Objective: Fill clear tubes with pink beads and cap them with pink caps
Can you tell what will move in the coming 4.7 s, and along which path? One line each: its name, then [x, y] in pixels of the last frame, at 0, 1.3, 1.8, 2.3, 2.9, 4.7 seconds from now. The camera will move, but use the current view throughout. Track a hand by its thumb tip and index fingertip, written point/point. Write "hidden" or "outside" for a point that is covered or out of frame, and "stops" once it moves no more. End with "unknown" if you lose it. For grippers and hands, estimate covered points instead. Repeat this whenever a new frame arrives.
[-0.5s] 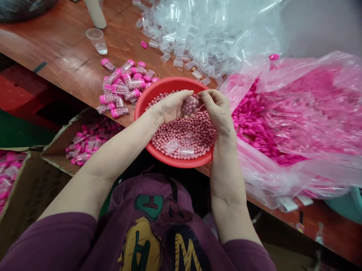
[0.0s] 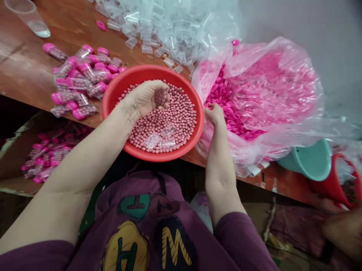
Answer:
clear plastic tube: [161, 96] [168, 95] [166, 93] [166, 93] [163, 89] hidden
clear plastic tube: [152, 141] [152, 141] [152, 141] [152, 141] [152, 141] [153, 122]
pink cap: hidden [177, 85] [170, 84] [169, 84] [166, 83] hidden
left hand: [169, 87]/[166, 92] [177, 94]/[175, 94] [171, 93]/[170, 93] [171, 91]/[170, 92] [168, 85]/[167, 88] [124, 71]/[132, 72]
right hand: [204, 98]/[206, 103] [178, 78]/[181, 67] [171, 85]/[172, 79] [171, 85]/[168, 83] [168, 89]/[162, 83] [149, 133]/[151, 128]

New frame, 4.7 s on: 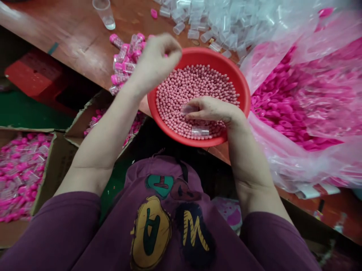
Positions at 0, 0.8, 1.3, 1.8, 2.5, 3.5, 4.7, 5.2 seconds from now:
clear plastic tube: [188, 110] [215, 52] [217, 100] [211, 86] [200, 90] [203, 83] [201, 82] [200, 78]
pink cap: hidden hidden hidden hidden [215, 81] [209, 68] [207, 73] [206, 72]
left hand: [174, 56]/[181, 56] [219, 71]/[218, 61] [208, 106]/[212, 107] [215, 92]/[218, 84] [208, 73]/[206, 85] [210, 77]/[209, 79] [208, 78]/[209, 81] [206, 78]/[204, 81]
right hand: [183, 120]/[185, 116] [247, 44]/[237, 52] [253, 102]/[251, 103] [276, 84]/[273, 88] [221, 83]/[210, 79] [213, 66]/[210, 70] [218, 70]/[213, 64] [196, 89]/[203, 69]

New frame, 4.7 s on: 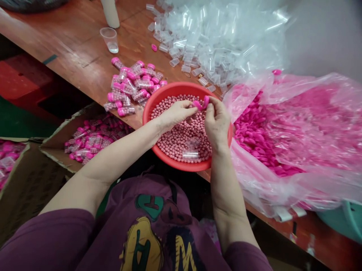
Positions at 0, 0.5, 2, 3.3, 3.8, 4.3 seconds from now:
clear plastic tube: [193, 143] [193, 143] [188, 128] [207, 133] [203, 120] [198, 117]
left hand: [198, 109]/[199, 112] [196, 108]/[195, 112] [179, 103]/[187, 103] [199, 138]/[205, 137] [202, 124]/[209, 113] [198, 106]/[208, 110]
right hand: [206, 104]/[203, 98] [187, 115]/[194, 100] [189, 132]/[186, 131] [239, 136]/[237, 138] [232, 130]/[237, 136] [247, 117]/[251, 120]

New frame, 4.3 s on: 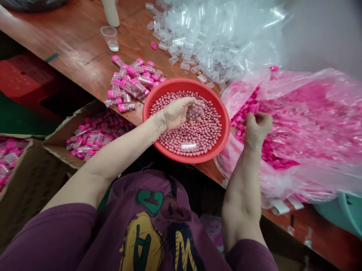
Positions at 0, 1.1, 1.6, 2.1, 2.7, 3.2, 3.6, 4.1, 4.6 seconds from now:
clear plastic tube: [196, 111] [193, 109] [184, 106] [192, 104] [188, 102] [190, 104] [194, 102] [193, 102] [190, 99]
pink cap: [253, 110] [200, 102] [199, 107] [195, 96] [194, 97] [193, 100] [199, 99] [198, 99] [195, 98]
left hand: [196, 100]/[206, 103] [195, 111]/[196, 108] [189, 105]/[189, 102] [195, 104]/[197, 101] [199, 95]/[195, 100] [201, 101]/[195, 102] [208, 99]/[202, 102] [207, 100]/[201, 103] [201, 100]/[199, 102]
right hand: [244, 111]/[248, 115] [200, 106]/[200, 99] [202, 109]/[198, 104] [200, 97]/[196, 96] [201, 103]/[199, 91] [202, 107]/[192, 100] [203, 99]/[200, 98] [204, 99]/[201, 100] [205, 105]/[212, 91]

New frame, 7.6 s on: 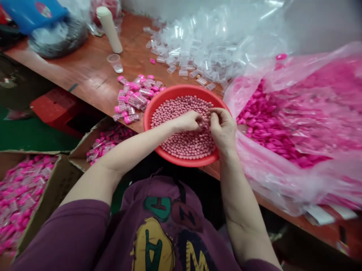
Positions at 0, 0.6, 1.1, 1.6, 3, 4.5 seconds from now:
clear plastic tube: [201, 122] [206, 114] [199, 119] [195, 131] [192, 105] [194, 109]
left hand: [198, 129]/[202, 130] [206, 119]/[206, 108] [204, 113]/[206, 116] [199, 127]/[200, 128] [191, 92]/[201, 96] [202, 101]/[201, 107]

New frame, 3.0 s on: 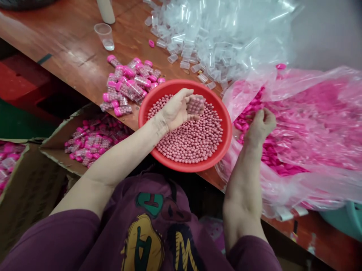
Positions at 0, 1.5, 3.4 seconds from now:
left hand: [195, 89]/[205, 95] [207, 102]/[205, 108] [180, 107]/[181, 106]
right hand: [256, 106]/[243, 105] [208, 104]/[200, 98] [203, 121]/[199, 119]

